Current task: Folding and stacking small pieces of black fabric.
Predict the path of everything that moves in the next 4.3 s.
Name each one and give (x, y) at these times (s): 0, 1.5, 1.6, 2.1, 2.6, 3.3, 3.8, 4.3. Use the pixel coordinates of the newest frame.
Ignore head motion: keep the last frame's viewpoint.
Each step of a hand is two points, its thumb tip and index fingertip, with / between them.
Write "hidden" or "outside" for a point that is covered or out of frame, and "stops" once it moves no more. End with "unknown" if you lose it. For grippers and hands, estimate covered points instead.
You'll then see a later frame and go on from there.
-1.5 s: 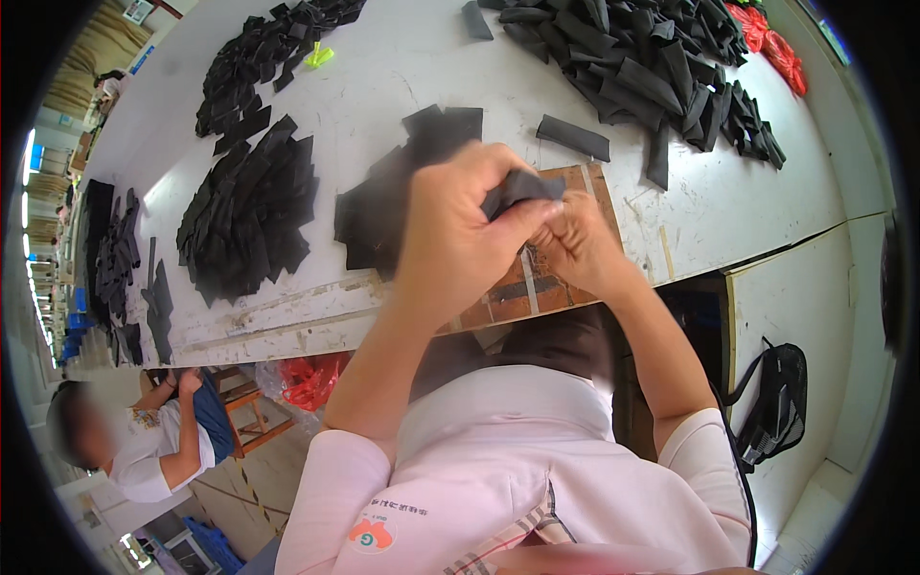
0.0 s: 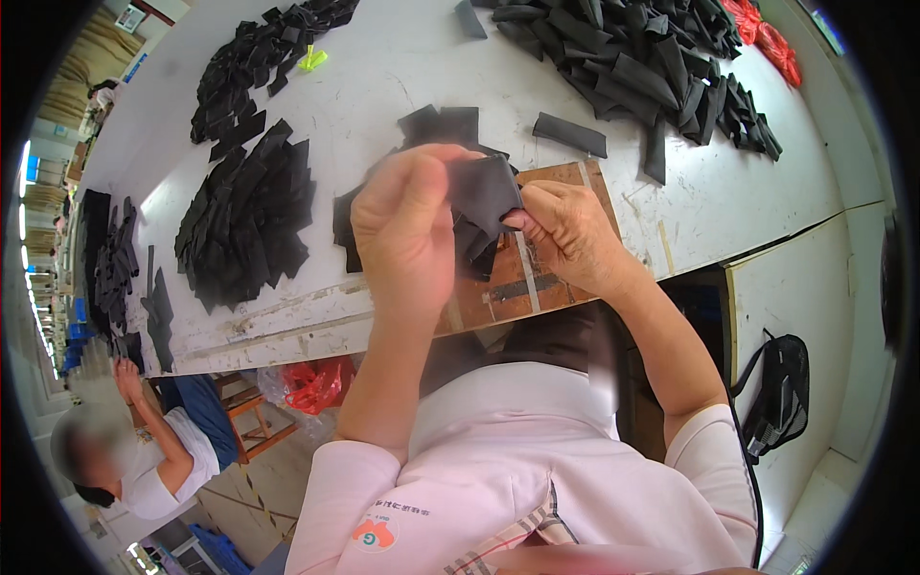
black fabric piece: hidden (472, 230) (478, 253) (498, 210) (485, 217) (525, 243) (504, 293) (515, 244)
left hand: (414, 162)/(447, 149) (434, 241)/(438, 234) (463, 269)/(462, 261) (481, 285)/(476, 251) (461, 273)/(452, 255) (496, 291)/(487, 262) (486, 297)/(481, 243) (500, 231)/(506, 205)
right hand: (505, 219)/(536, 219) (492, 278)/(503, 265) (482, 287)/(496, 264) (514, 264)/(513, 256) (502, 265)/(509, 276) (515, 270)/(517, 271) (521, 268)/(522, 279) (537, 219)/(550, 226)

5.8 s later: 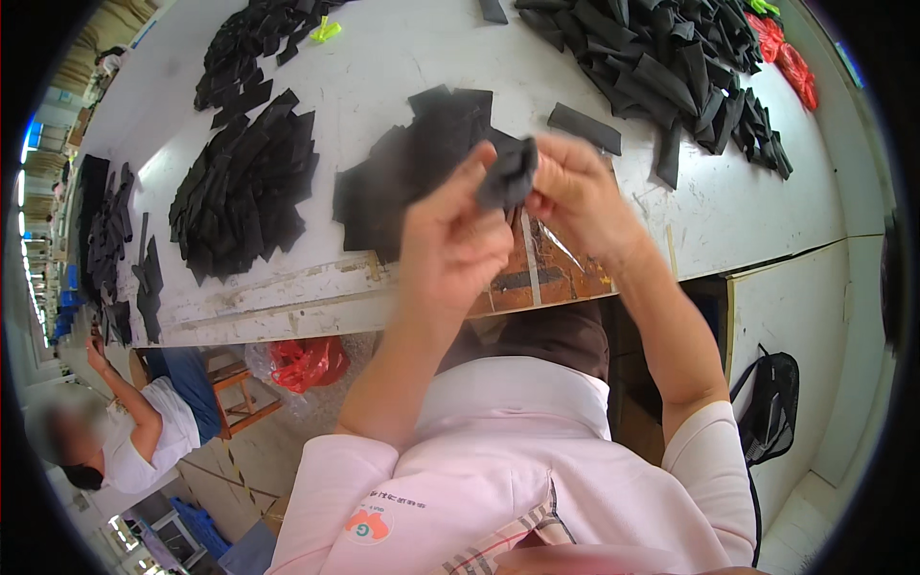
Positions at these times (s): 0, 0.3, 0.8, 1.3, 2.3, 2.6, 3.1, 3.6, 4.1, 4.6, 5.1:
black fabric piece: (507, 174) (535, 182) (552, 191) (508, 171) (511, 176) (529, 180) (547, 173) (496, 169) (483, 146) hidden hidden
left hand: (465, 169)/(486, 153) (515, 186)/(510, 150) (521, 186)/(525, 168) (484, 179)/(481, 179) (504, 175)/(509, 165) (558, 203)/(560, 183) (552, 203)/(549, 183) (415, 151)/(443, 141) (456, 164)/(467, 154) (464, 190)/(465, 187) (491, 266)/(484, 257)
right hand: (524, 153)/(528, 191) (551, 150)/(543, 182) (507, 239)/(530, 174) (513, 207)/(548, 198) (509, 213)/(541, 213) (516, 218)/(526, 212) (520, 222)/(533, 221) (515, 217)/(547, 217) (516, 192)/(542, 182) (541, 243)/(549, 247) (500, 281)/(512, 255)

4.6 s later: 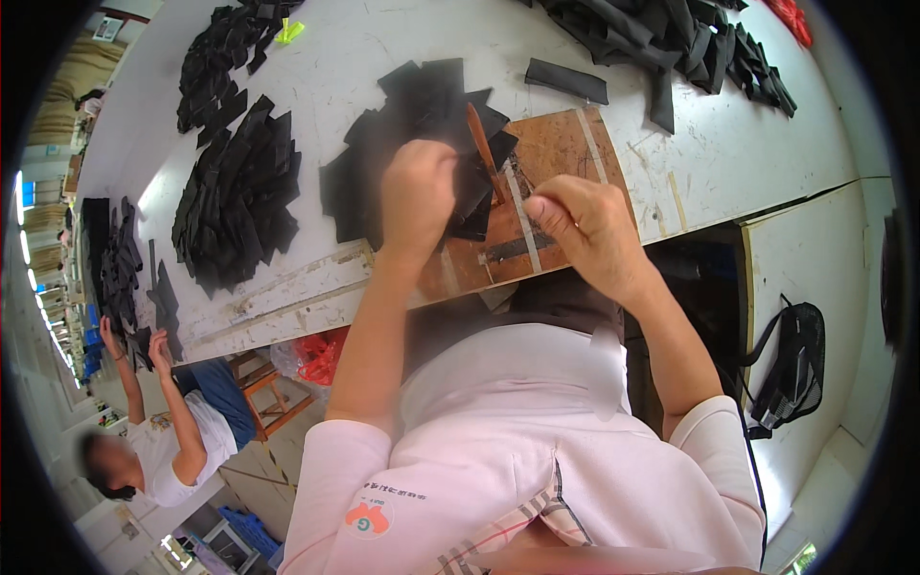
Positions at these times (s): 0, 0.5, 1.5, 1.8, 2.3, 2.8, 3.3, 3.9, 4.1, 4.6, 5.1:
black fabric piece: hidden (485, 231) (471, 230) (492, 304) (490, 193) (496, 142) (508, 138) (494, 122) (500, 127) (511, 140) (459, 151)
left hand: (448, 161)/(449, 158) (477, 237)/(469, 228) (443, 247)/(436, 223) (480, 327)/(504, 225) (474, 181)/(469, 152) (453, 160)/(476, 128) (478, 143)/(476, 113) (504, 137)/(500, 98) (525, 149)/(507, 133) (497, 135)/(497, 101) (380, 148)/(395, 129)
right hand: (529, 206)/(540, 209) (487, 252)/(494, 223) (491, 235)/(497, 250) (512, 250)/(513, 265) (520, 155)/(528, 179) (505, 125)/(514, 159) (503, 124)/(509, 151) (498, 176)/(528, 166) (501, 177)/(507, 173) (498, 172)/(525, 169) (504, 181)/(547, 185)

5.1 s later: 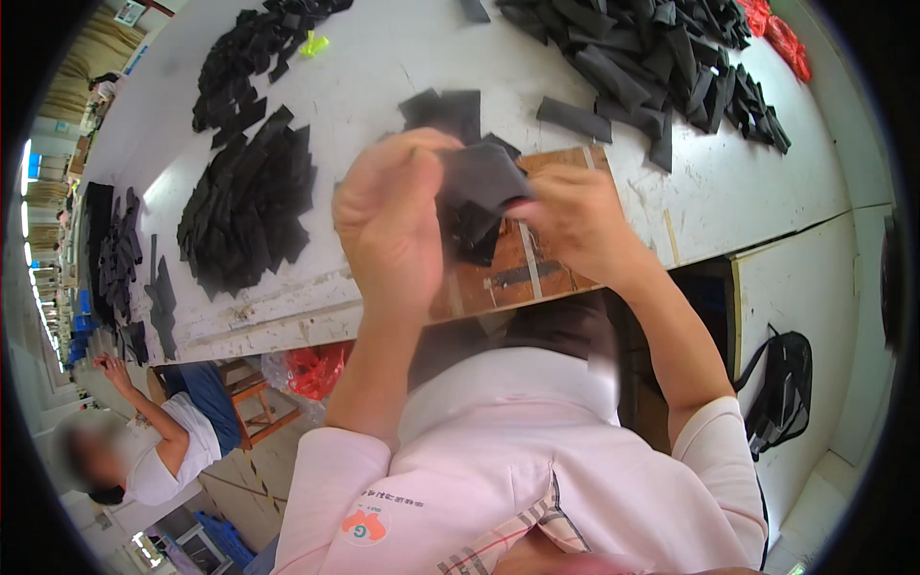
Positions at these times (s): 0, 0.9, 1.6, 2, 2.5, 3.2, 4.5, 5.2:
black fabric piece: hidden (456, 224) (466, 259) (434, 273) (448, 256) (494, 306) (510, 172) (525, 175)
left hand: (418, 166)/(432, 152) (422, 212)/(429, 220) (418, 291)/(438, 271) (436, 279)/(433, 271) (441, 269)/(429, 250) (470, 327)/(490, 271) (471, 182)/(485, 153) (495, 167)/(493, 140)
right hand: (517, 206)/(553, 213) (503, 228)/(478, 257) (486, 232)/(463, 239) (473, 286)/(507, 281) (464, 267)/(465, 257) (500, 276)/(500, 278) (508, 166)/(506, 192) (525, 153)/(521, 171)

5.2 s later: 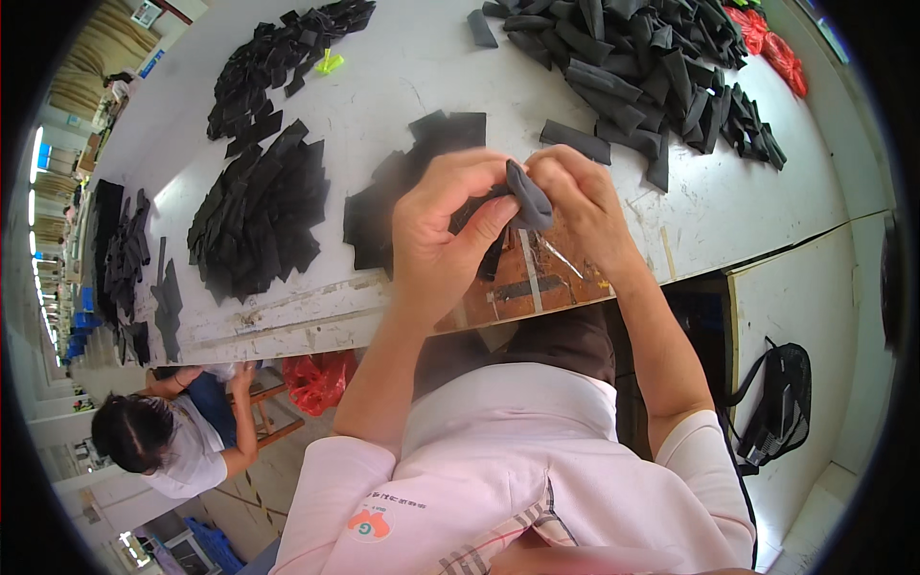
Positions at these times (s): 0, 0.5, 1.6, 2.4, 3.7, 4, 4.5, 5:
black fabric piece: (526, 196) (501, 185) (491, 193) (481, 106) hidden hidden hidden hidden
black fabric piece: hidden hidden hidden hidden (469, 299) (478, 302) (485, 301) (490, 253)
left hand: (498, 188)/(497, 163) (499, 186)/(497, 169) (432, 161)/(462, 157) (473, 118)/(469, 115) (444, 284)/(446, 265) (401, 281)/(436, 264) (458, 294)/(464, 285) (471, 263)/(462, 259)
right hand: (527, 175)/(523, 192) (502, 221)/(526, 217) (498, 231)/(533, 237) (577, 215)/(567, 244) (476, 296)/(488, 289) (495, 301)/(506, 294) (502, 293)/(497, 275) (509, 256)/(505, 248)

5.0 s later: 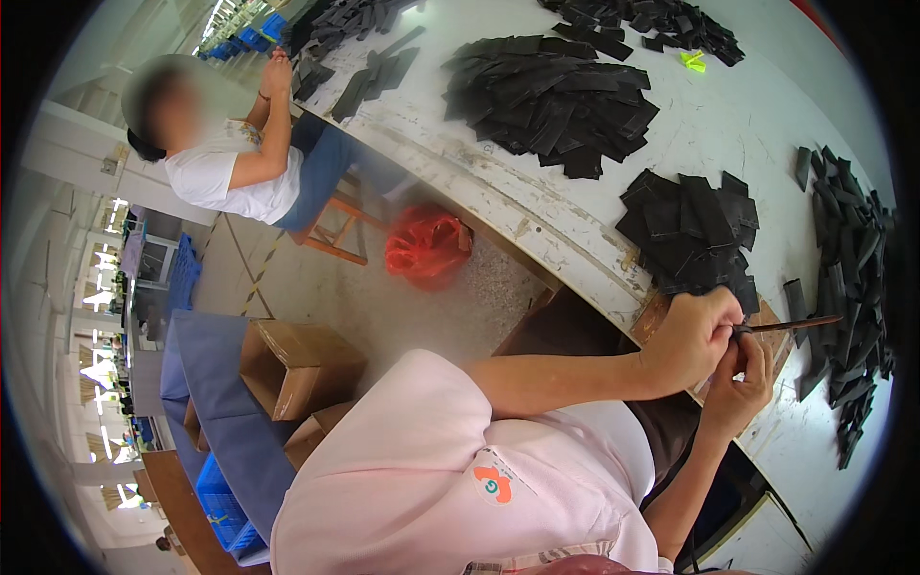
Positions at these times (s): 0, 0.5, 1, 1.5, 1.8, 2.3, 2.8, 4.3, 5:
black fabric piece: (737, 331) (732, 334) (741, 362) (831, 335) (792, 304) (791, 308) (789, 322) (782, 305) hidden
left hand: (730, 325)/(732, 317) (721, 319)/(726, 310) (741, 340)/(755, 340) (830, 292)/(840, 291) (776, 283)/(785, 291) (784, 296)/(793, 283) (794, 312)/(805, 292) (801, 278)/(804, 274) (691, 280)/(694, 277)
right hand: (735, 343)/(740, 336) (741, 345)/(733, 337) (750, 359)/(747, 364) (859, 327)/(829, 334) (810, 308)/(790, 322) (799, 309)/(781, 324) (793, 314)/(769, 319) (759, 329)/(762, 334) (742, 350)/(715, 368)

